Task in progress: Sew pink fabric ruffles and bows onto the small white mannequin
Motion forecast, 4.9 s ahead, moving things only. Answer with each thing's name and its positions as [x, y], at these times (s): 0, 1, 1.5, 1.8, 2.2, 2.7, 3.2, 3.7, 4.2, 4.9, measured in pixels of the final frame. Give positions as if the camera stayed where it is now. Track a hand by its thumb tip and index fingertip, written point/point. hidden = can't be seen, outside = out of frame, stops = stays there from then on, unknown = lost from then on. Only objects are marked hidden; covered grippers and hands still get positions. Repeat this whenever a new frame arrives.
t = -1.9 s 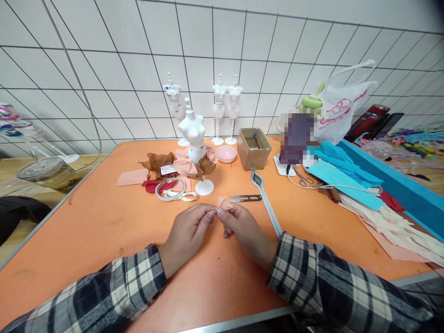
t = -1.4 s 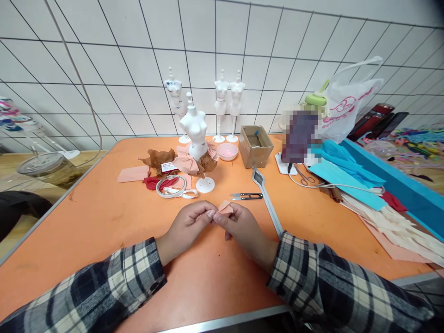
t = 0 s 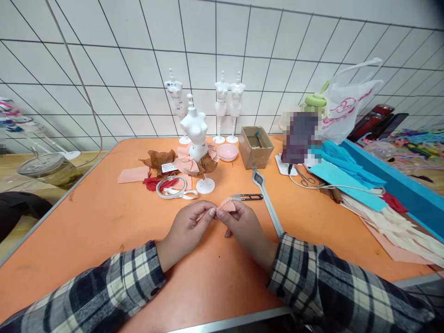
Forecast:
small pink fabric piece: [226, 205] [227, 240] [218, 209] [212, 190] [218, 197] [218, 208] [217, 216] [220, 211] [218, 218] [217, 217]
left hand: [215, 211]/[217, 217] [214, 236]/[218, 243] [213, 222]/[210, 228] [207, 198]/[209, 207] [212, 205]/[214, 214] [215, 213]/[215, 226] [210, 208]/[219, 215] [214, 217]/[214, 224] [221, 216]/[222, 217] [217, 216]/[215, 224]
right hand: [218, 212]/[221, 219] [220, 227]/[221, 231] [222, 221]/[227, 226] [223, 213]/[215, 205] [217, 210]/[216, 210] [216, 215]/[217, 212] [218, 215]/[227, 215] [219, 230]/[214, 210] [224, 205]/[225, 210] [223, 208]/[221, 204]

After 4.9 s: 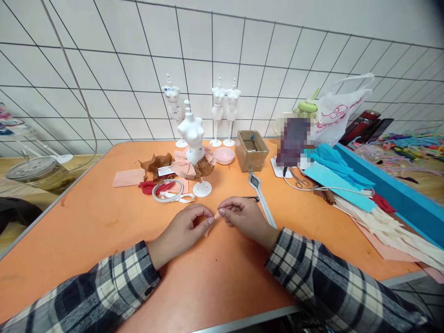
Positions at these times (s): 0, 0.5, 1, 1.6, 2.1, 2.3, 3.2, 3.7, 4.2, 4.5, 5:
small pink fabric piece: [214, 220] [216, 216] [212, 220] [207, 211] [200, 219] [200, 221] [207, 219] [208, 220] stops
black thread snips: [252, 198] [252, 198] [252, 198] [238, 194] [230, 197] [221, 207] [218, 211] [221, 216] stops
left hand: [214, 219]/[212, 228] [212, 219]/[214, 220] [213, 220]/[217, 210] [208, 210]/[208, 213] [207, 207]/[206, 210] [208, 208]/[206, 211] [214, 214]/[209, 218] [215, 216]/[210, 219] [216, 217]/[212, 220] stops
right hand: [220, 211]/[218, 208] [218, 214]/[219, 213] [217, 218]/[216, 218] [229, 205]/[226, 196] [236, 205]/[235, 204] [224, 215]/[225, 214] [218, 220]/[221, 222] [217, 223]/[220, 221] [217, 223]/[222, 222] stops

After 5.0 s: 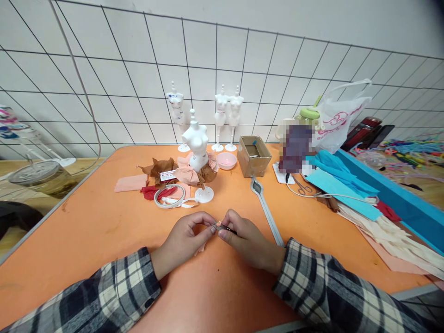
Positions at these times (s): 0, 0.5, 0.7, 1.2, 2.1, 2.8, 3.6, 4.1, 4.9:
small pink fabric piece: [212, 230] [207, 236] [212, 238] [216, 223] [221, 227] [221, 226] [214, 216] [219, 218] [219, 221]
black thread snips: [226, 228] [237, 219] [230, 221] [231, 217] [236, 223] [236, 221] hidden hidden [223, 220]
left hand: [218, 226]/[215, 230] [216, 226]/[218, 227] [218, 228]/[219, 230] [209, 218]/[211, 220] [217, 222]/[216, 236] [215, 229]/[222, 228] [215, 219]/[216, 225] [216, 224]/[218, 231] [217, 225]/[218, 234]
right hand: [220, 232]/[227, 232] [220, 229]/[222, 217] [215, 237]/[212, 232] [220, 228]/[218, 227] [218, 233]/[219, 227] [222, 229]/[224, 230] [230, 215]/[227, 224] [221, 226]/[218, 231] [220, 227]/[224, 235]

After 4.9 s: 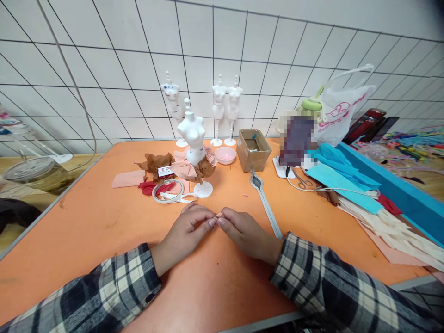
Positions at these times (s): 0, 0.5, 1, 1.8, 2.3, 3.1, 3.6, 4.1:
small pink fabric piece: [218, 216] [215, 215] [200, 211] [203, 206] [209, 207] stops
black thread snips: [221, 215] [224, 213] [232, 215] stops
left hand: [216, 219]/[217, 228] [214, 218]/[216, 224] [204, 205]/[207, 212] [206, 204]/[208, 213] stops
right hand: [218, 221]/[223, 229] [221, 216]/[226, 223] [227, 213]/[229, 207] [240, 201]/[235, 204] [259, 137]/[254, 133] [244, 206]/[238, 208] [246, 198]/[240, 197] [239, 196]/[238, 197]

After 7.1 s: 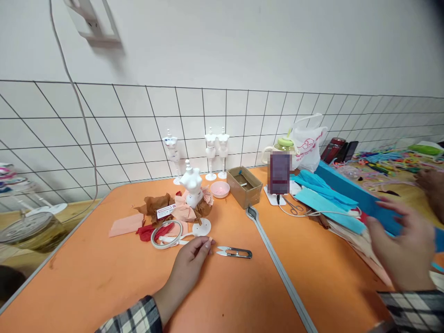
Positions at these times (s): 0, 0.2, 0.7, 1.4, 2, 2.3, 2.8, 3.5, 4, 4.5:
small pink fabric piece: [210, 240] [210, 240] [200, 249] [212, 235] [216, 239] [216, 246] [214, 245] [213, 245] [217, 248] [213, 250]
left hand: [211, 242]/[213, 249] [211, 241]/[214, 247] [205, 237]/[212, 239] [204, 236]/[211, 232] [212, 248]/[214, 252] [209, 245]/[210, 250] [210, 249]/[208, 256] [208, 250]/[208, 256] [208, 250]/[209, 252] [212, 251]/[210, 257]
right hand: [353, 214]/[356, 201] [281, 229]/[275, 218] [219, 253]/[208, 249] [211, 245]/[211, 248] [211, 249]/[213, 248] [216, 248]/[218, 250] [217, 254]/[219, 257] [219, 253]/[215, 253] [219, 254]/[217, 258] [219, 254]/[219, 257]

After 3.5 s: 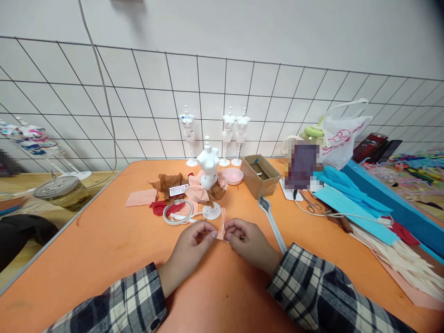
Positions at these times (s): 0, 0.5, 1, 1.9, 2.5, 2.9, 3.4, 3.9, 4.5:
small pink fabric piece: [222, 228] [225, 232] [221, 233] [218, 237] [221, 233] [224, 231] [220, 225] [219, 228] [218, 228]
left hand: [216, 233]/[216, 239] [217, 233]/[217, 234] [221, 234]/[218, 239] [213, 241]/[221, 221] [226, 239]/[223, 251] [228, 245]/[226, 238] [225, 240]/[222, 233] [224, 240]/[222, 238] [221, 239]/[218, 220]
right hand: [227, 237]/[223, 237] [226, 238]/[224, 241] [227, 238]/[226, 241] [228, 236]/[229, 238] [225, 236]/[227, 236] [226, 236]/[229, 236] [225, 241]/[225, 226] [228, 242]/[225, 227] [227, 240]/[226, 241]

